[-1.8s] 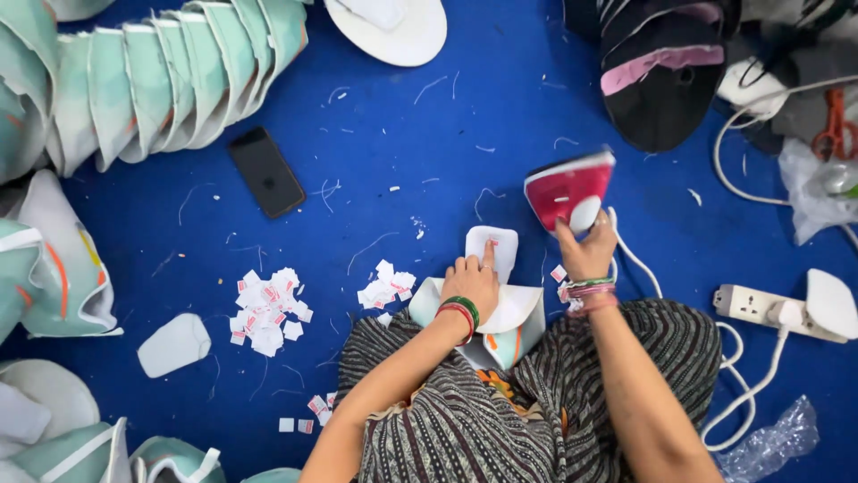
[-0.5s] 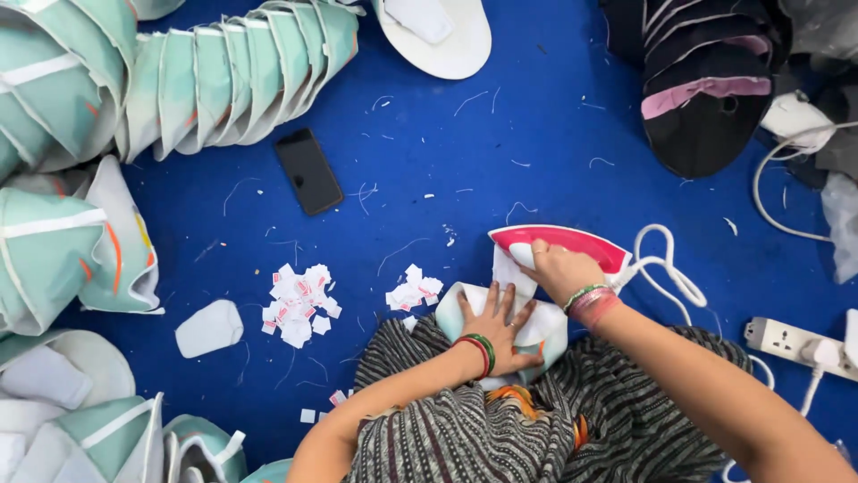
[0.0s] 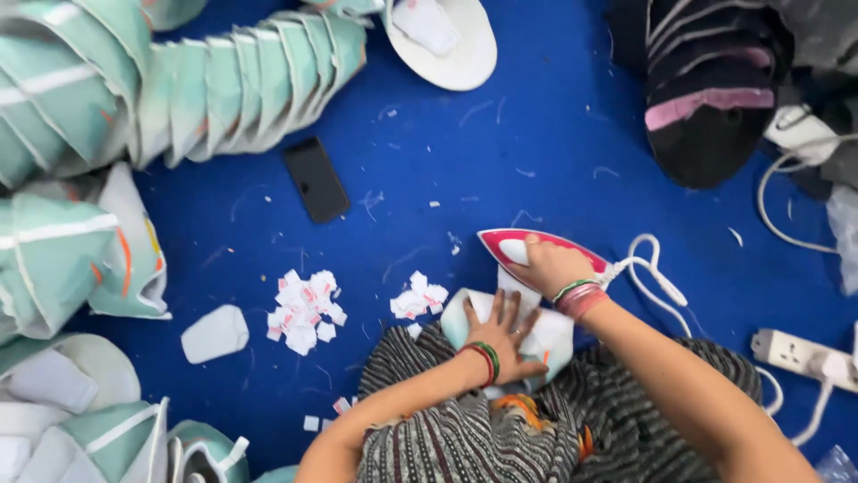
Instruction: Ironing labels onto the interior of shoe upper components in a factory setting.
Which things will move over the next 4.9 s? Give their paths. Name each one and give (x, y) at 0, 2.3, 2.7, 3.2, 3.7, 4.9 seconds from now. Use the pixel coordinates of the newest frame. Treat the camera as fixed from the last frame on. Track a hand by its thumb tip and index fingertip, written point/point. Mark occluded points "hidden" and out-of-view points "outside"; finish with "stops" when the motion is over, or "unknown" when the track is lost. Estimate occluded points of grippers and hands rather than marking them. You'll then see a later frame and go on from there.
red and white electric iron: (543, 255) (628, 260) stops
mint and white shoe upper: hidden outside (528, 237) (520, 263) (531, 327) (524, 336)
left hand: (545, 370)/(537, 308) outside (492, 396)/(519, 376) (518, 298)/(506, 269) (528, 299)/(513, 302) (448, 317)/(448, 308)
right hand: (507, 262)/(533, 243) (537, 337)/(540, 325) (592, 264)/(554, 234) (588, 251)/(543, 241) (534, 361)/(530, 333) (521, 345)/(510, 311)

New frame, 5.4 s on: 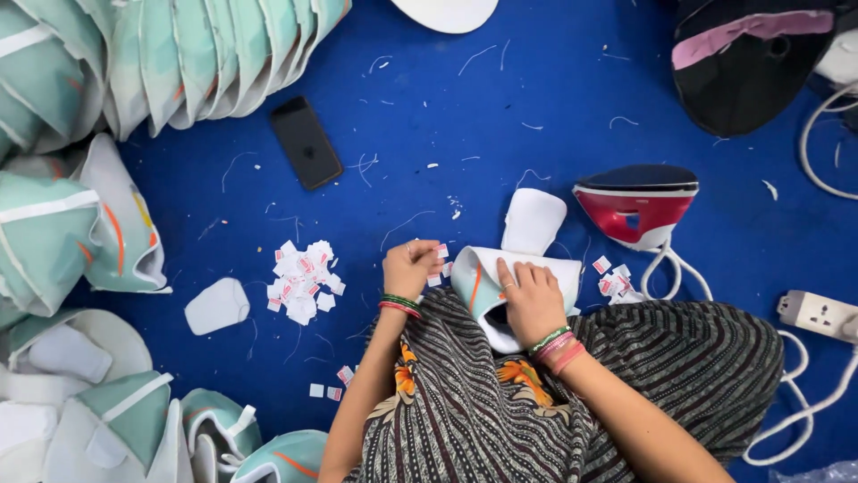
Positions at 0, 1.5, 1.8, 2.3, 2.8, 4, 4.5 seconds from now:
red and white electric iron: (635, 208) (635, 208) (635, 208) (588, 165) (586, 178) (562, 185) (558, 176)
mint and white shoe upper: (516, 284) (513, 275) (512, 270) stops
small white and red label: (442, 251) (533, 201) (532, 197) (534, 197) hidden hidden hidden
left hand: (435, 251)/(437, 242) (510, 223)/(530, 198) (507, 226)/(530, 193) (508, 229)/(531, 194) (549, 293)/(542, 243) stops
right hand: (513, 296)/(502, 258) (511, 267)/(537, 199) (562, 253)/(587, 238) (577, 180)/(614, 160) (540, 181)/(569, 166) (520, 191)/(548, 165) (522, 178)/(549, 157)

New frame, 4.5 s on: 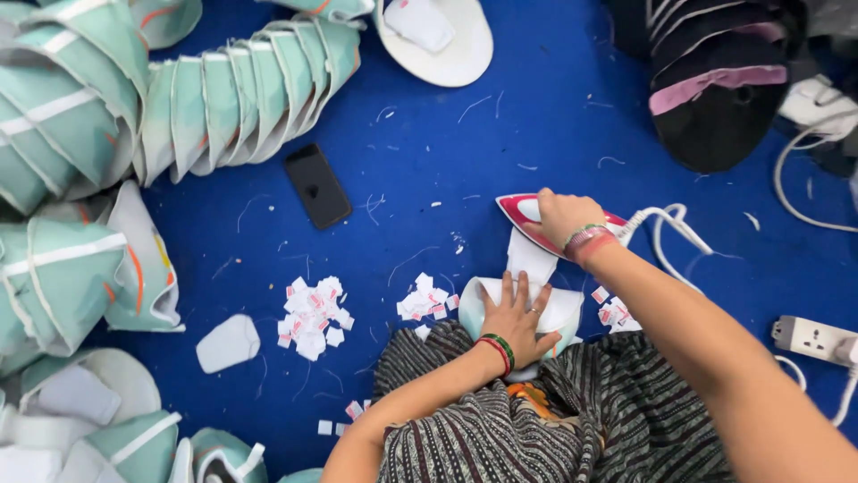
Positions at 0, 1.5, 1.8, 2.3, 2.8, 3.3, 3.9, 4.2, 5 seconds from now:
red and white electric iron: (556, 221) hidden (669, 254) stops
mint and white shoe upper: hidden (18, 476) (550, 239) (544, 269) (559, 325) (550, 312) (543, 317) (534, 329) (532, 335)
small white and red label: hidden hidden hidden hidden hidden hidden (497, 248) (555, 248) (547, 255)
left hand: (558, 338)/(547, 285) (121, 420)/(86, 400) (523, 396)/(553, 372) (553, 303)/(545, 262) (532, 273)/(522, 275) (470, 326)/(460, 322) (493, 242)/(504, 234) (551, 240)/(559, 237) (530, 278)/(543, 254)
right hand: (523, 225)/(547, 204) (572, 257)/(541, 249) (628, 258)/(586, 231) (618, 269)/(583, 258) (556, 379)/(546, 336) (553, 326)/(534, 298) (541, 341)/(534, 302) (554, 300)/(554, 281) (551, 291)/(551, 256)

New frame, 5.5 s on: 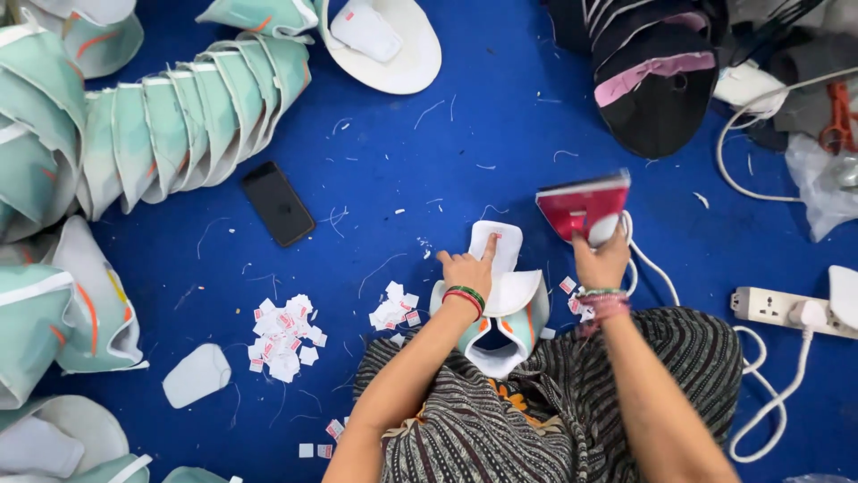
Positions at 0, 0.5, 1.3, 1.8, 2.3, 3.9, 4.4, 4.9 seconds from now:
red and white electric iron: (585, 208) (541, 220) (516, 217) (504, 208) (509, 222) (580, 249) stops
mint and white shoe upper: hidden hidden hidden hidden hidden outside outside (480, 261)
left hand: (477, 267)/(493, 233) (491, 268)/(497, 240) (529, 326)/(510, 273) (526, 325)/(507, 275) (527, 328)/(508, 277) outside outside (470, 370)/(490, 334)
right hand: (576, 231)/(596, 221) (501, 236)/(529, 221) (486, 233)/(510, 218) (474, 228)/(498, 208) (479, 236)/(497, 205) unknown

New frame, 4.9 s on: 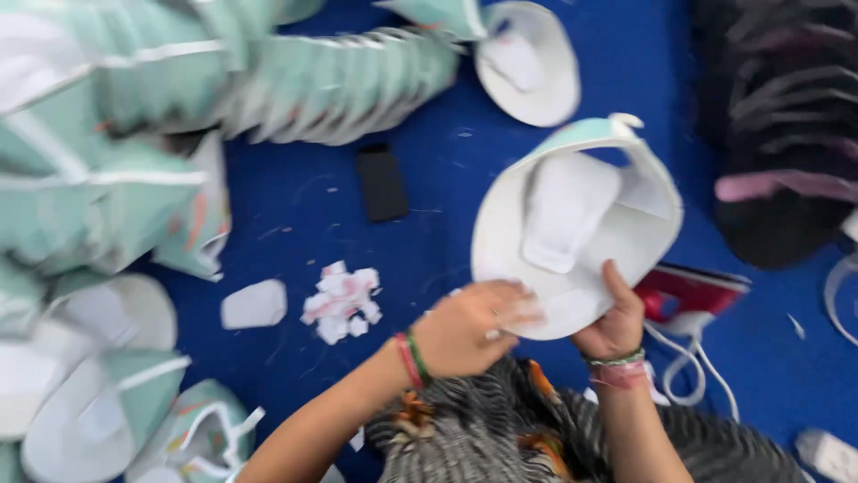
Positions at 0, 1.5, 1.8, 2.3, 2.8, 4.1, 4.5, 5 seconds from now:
mint and white shoe upper: (576, 231) (549, 324) (549, 310) (538, 306) (540, 315) (531, 315) (535, 318) (538, 317)
small white and red label: hidden hidden hidden hidden (339, 360) (564, 242) (569, 249) (573, 250)
left hand: (511, 341)/(543, 315) (537, 270)/(535, 262) (353, 276)/(358, 271) (337, 376)/(331, 368) (338, 359)/(330, 360) (565, 248)/(565, 244) (549, 262)/(561, 252) (541, 268)/(568, 250)
right hand: (614, 266)/(588, 242) (549, 357)/(550, 325) (543, 337)/(528, 304) (538, 327)/(522, 298) (536, 338)/(525, 303) (532, 321)/(573, 262) (533, 320)/(571, 256) (615, 308)/(645, 308)

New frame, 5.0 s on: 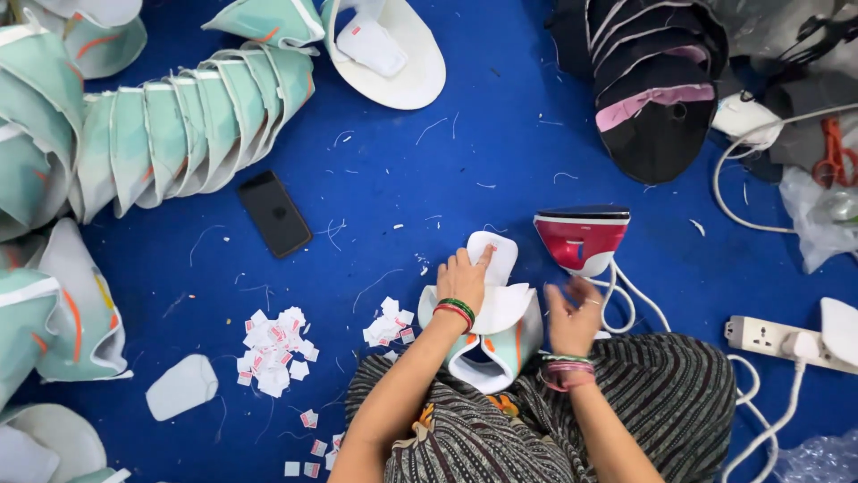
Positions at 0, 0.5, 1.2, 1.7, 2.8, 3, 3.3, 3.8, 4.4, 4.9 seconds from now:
red and white electric iron: (582, 240) (539, 223) (523, 239) (527, 234) (500, 174) (542, 142) (580, 194) (578, 207) (578, 207) hidden
mint and white shoe upper: (483, 322) (484, 318) (485, 323) (488, 323) (484, 323) (485, 321) (488, 308) (478, 320) outside hidden
left hand: (470, 272)/(489, 244) (473, 267)/(488, 242) (515, 335)/(510, 290) (516, 336)/(512, 290) (512, 335)/(508, 289) (491, 312)/(496, 261) (495, 281)/(495, 239) (488, 312)/(489, 278) outside outside
right hand: (549, 289)/(577, 277) (514, 235)/(543, 219) (484, 252)/(506, 236) (486, 243)/(514, 230) (487, 181)/(517, 165) (539, 147)/(565, 145) (580, 210)/(599, 210) (482, 266)/(491, 238) (518, 310)/(513, 307) unknown

